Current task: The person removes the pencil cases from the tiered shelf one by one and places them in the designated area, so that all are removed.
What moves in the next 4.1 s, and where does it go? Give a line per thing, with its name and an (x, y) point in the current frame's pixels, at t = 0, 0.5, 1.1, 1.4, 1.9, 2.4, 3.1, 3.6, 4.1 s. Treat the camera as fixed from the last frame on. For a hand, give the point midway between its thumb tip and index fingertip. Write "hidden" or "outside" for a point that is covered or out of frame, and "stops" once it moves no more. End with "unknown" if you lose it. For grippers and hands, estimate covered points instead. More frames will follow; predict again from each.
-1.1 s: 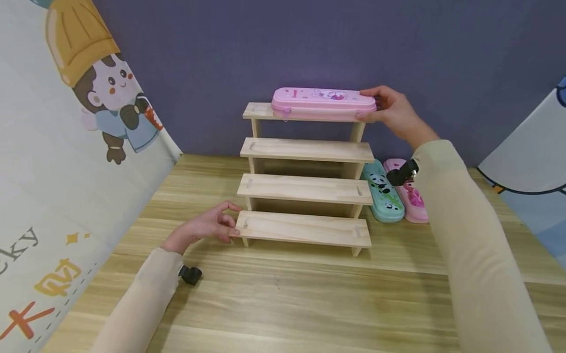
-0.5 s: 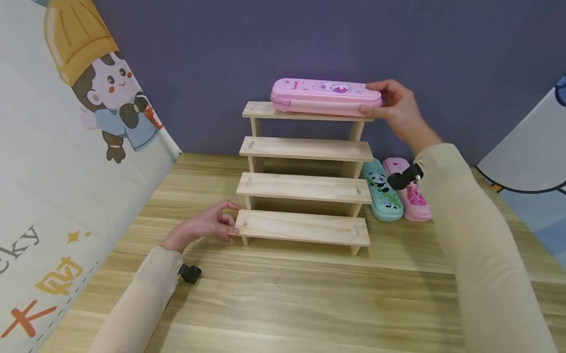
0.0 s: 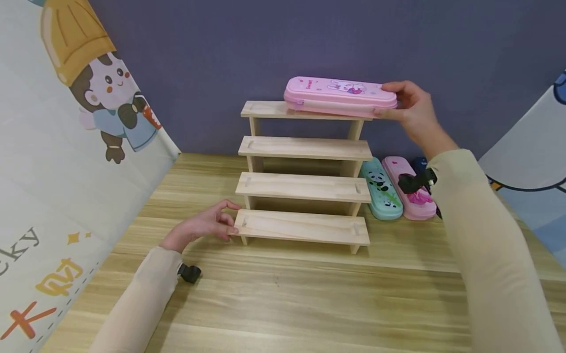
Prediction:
pink bunny pencil case: (341, 96) (367, 95) (398, 94) (413, 95) (437, 99) (454, 111) (467, 132) (476, 146) (483, 155)
right hand: (381, 96) (411, 97) (443, 101) (459, 106) (480, 119) (493, 132) (501, 156) (506, 170) (509, 179)

